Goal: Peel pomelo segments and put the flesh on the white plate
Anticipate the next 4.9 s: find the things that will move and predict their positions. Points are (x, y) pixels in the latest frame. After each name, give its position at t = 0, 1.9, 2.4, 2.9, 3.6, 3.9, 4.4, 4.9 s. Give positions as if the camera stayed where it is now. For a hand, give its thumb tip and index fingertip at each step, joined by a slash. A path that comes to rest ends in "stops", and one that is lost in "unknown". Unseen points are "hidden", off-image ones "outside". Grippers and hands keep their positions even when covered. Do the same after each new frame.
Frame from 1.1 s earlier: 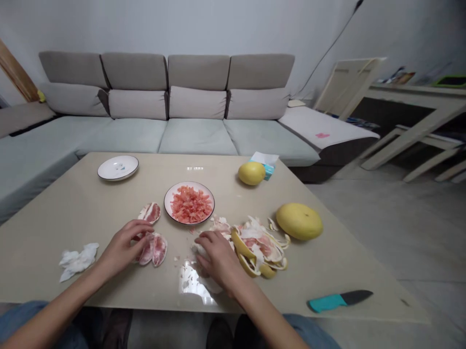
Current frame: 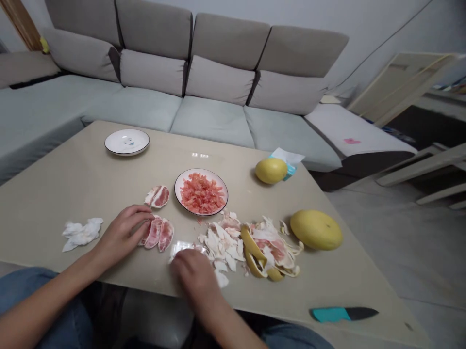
crumpled white tissue: (82, 233) (234, 236) (181, 247) (190, 225) (191, 248) (192, 260) (78, 231) (83, 224)
pink pomelo segment: (165, 235) (165, 235) (165, 235) (165, 235) (165, 235) (165, 235) (164, 235) (175, 236)
heap of white pith and membrane scraps: (222, 243) (229, 227) (243, 232) stops
left hand: (147, 222)/(156, 219) (117, 244)/(125, 239) (125, 239)/(129, 234) (132, 242)/(137, 236) (128, 243)/(131, 238) (138, 257)/(149, 241) (89, 223)/(94, 218) unknown
right hand: (178, 265)/(175, 263) (218, 239)/(213, 230) (192, 248)/(188, 236) (198, 227)/(194, 220) unknown

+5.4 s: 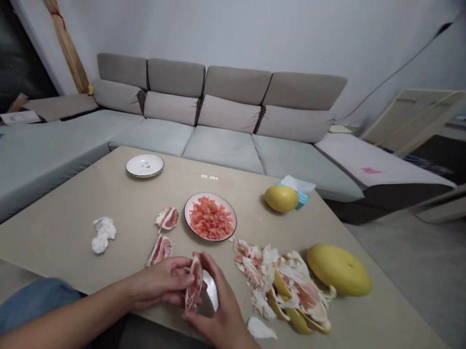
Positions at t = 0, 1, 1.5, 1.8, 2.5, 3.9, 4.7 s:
pink pomelo segment: (194, 283) (188, 285) (186, 284) (187, 282) (187, 274) (189, 291) (191, 286)
left hand: (195, 275)/(202, 270) (193, 290)/(201, 266) (192, 293)/(199, 268) (190, 293)/(195, 271) (197, 275)/(196, 261) (197, 291)/(197, 287) (192, 279)/(190, 267)
right hand: (189, 310)/(205, 254) (204, 285)/(199, 289) (233, 269)/(231, 279) (239, 269)/(234, 267) (205, 284)/(200, 289) (207, 286)/(204, 291) (208, 294)/(201, 298)

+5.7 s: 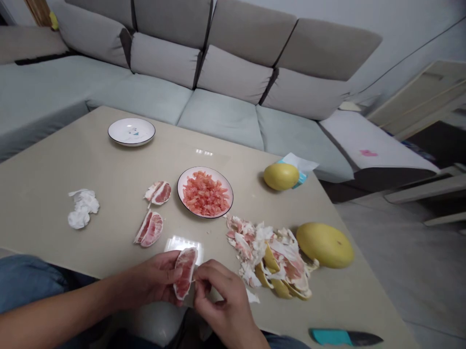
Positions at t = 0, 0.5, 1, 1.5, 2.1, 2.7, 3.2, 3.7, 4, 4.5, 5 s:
pink pomelo segment: (184, 272) (182, 272) (182, 270) (184, 264) (181, 279) (177, 283) (171, 272) (174, 271) (176, 265) (181, 275) (180, 288)
left hand: (187, 270)/(190, 274) (183, 274)/(192, 260) (186, 271)/(195, 255) (189, 273)/(193, 255) (189, 268)/(196, 266) (191, 267)/(194, 284) (185, 257)/(189, 263) (182, 254)/(191, 259) (188, 264)/(192, 257) (194, 271)/(195, 266) (191, 298)/(196, 284)
right hand: (201, 284)/(192, 288) (228, 255)/(226, 274) (204, 257)/(198, 256) (193, 268)/(195, 275) (199, 286)/(199, 290) (195, 286)/(197, 293) (229, 260)/(228, 268) (236, 250)/(235, 259) (222, 252)/(218, 253) (204, 277)/(196, 277) (220, 268)/(217, 274)

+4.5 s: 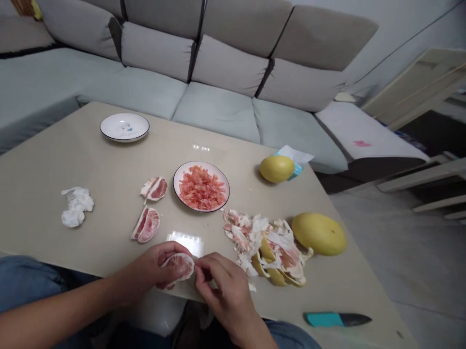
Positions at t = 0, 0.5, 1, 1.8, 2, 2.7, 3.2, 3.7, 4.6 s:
pink pomelo segment: (178, 269) (177, 281) (175, 266) (174, 265) (176, 268) (177, 263) (180, 260) stops
left hand: (191, 264)/(192, 259) (188, 291)/(193, 276) (188, 274)/(183, 258) (188, 272)/(187, 263) (187, 280)/(187, 260) (189, 274)/(190, 257) (187, 262)/(191, 258) (188, 267)/(194, 255) (190, 263)/(195, 253)
right hand: (201, 269)/(193, 270) (216, 260)/(213, 266) (236, 244)/(225, 237) (194, 270)/(188, 275) (201, 267)/(196, 275) (198, 268)/(193, 272) (213, 262)/(217, 280) (211, 251)/(205, 252) (200, 256)/(204, 268)

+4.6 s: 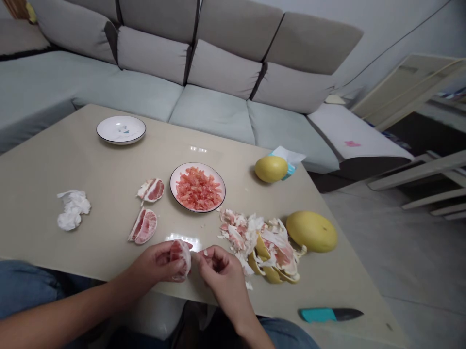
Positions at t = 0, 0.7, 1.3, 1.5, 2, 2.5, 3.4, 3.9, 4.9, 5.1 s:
pink pomelo segment: (181, 260) (185, 262) (179, 264) (178, 264) (180, 267) (178, 267) (168, 270) (165, 268) (175, 253) (176, 255)
left hand: (187, 262)/(192, 253) (181, 254)/(193, 244) (183, 260)/(185, 253) (185, 260)/(185, 252) (186, 270)/(183, 262) (185, 267)/(183, 259) (178, 245)/(194, 260) (174, 237)/(193, 263) (182, 253)/(179, 250) (183, 257)/(181, 249)
right hand: (196, 255)/(201, 267) (239, 237)/(244, 252) (225, 238)/(228, 257) (218, 245)/(216, 249) (193, 262)/(189, 271) (189, 263)/(185, 265) (213, 251)/(217, 258) (220, 242)/(221, 258) (188, 265)/(182, 265) (191, 266)/(184, 270)

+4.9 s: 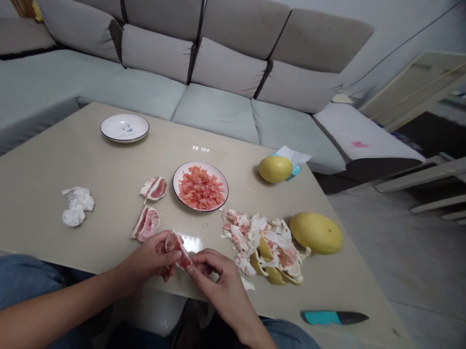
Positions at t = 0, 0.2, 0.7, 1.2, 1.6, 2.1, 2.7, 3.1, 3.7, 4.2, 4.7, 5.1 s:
pink pomelo segment: (178, 251) (179, 253) (178, 257) (177, 258) (177, 260) (170, 258) (168, 247) (184, 262) (181, 256) (179, 256) (174, 261) (174, 251)
left hand: (184, 251)/(182, 248) (186, 255)/(184, 247) (186, 261)/(188, 245) (185, 265)/(187, 247) (187, 268)/(187, 256) (186, 268)/(173, 260) (178, 249)/(167, 245) (184, 281)/(187, 252) (186, 260)/(187, 258) (186, 266)/(192, 249) (186, 269)/(185, 258) (185, 258)/(185, 256)
right hand: (190, 264)/(185, 264) (194, 265)/(186, 268) (189, 275)/(186, 280) (190, 275)/(182, 280) (188, 281)/(183, 281) (182, 280)/(178, 281) (195, 256)/(198, 261) (199, 248)/(198, 258) (197, 251)/(197, 260) (204, 244)/(205, 243) (188, 256)/(187, 258) (204, 235)/(202, 231)

